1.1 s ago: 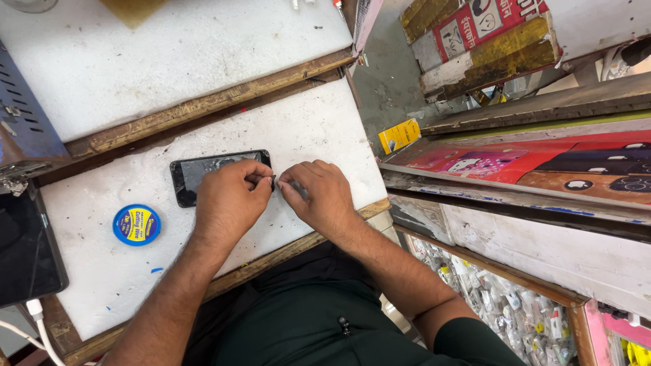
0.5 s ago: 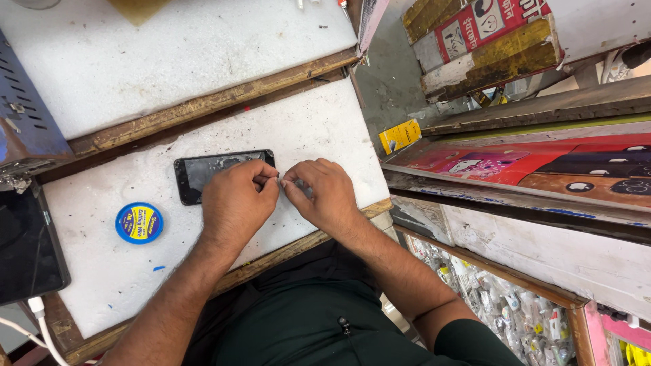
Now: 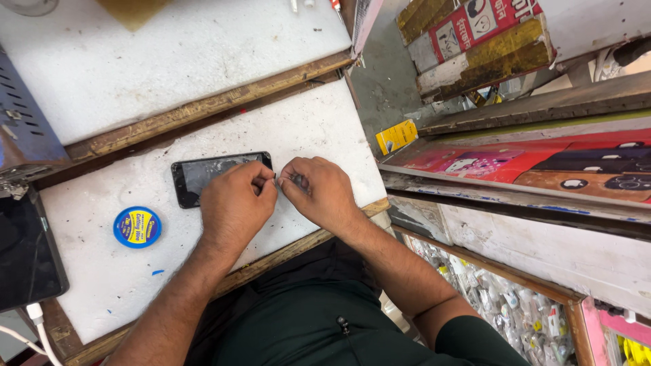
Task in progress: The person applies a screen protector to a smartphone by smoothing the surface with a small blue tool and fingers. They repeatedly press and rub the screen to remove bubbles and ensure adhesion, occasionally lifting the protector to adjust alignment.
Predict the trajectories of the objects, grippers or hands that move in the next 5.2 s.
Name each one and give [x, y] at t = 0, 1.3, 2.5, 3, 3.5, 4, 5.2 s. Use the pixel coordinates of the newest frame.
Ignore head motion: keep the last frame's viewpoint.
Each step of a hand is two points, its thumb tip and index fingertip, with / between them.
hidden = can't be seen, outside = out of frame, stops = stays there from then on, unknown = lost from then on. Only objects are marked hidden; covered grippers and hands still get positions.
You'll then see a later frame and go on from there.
smartphone with cracked black screen: [221, 178] [221, 178] [221, 178] [221, 178] [246, 195] [74, 266] outside
left hand: [271, 184]/[267, 182] [271, 183]/[273, 180] [170, 209]/[165, 195] [187, 217]/[150, 179] [268, 219]/[225, 173] [95, 262]/[46, 270] [178, 227]/[166, 202]
right hand: [281, 183]/[286, 180] [288, 180]/[291, 177] [417, 116]/[416, 101] [386, 144]/[392, 123] [279, 192]/[277, 150] [248, 193]/[243, 148] [309, 173]/[315, 130]

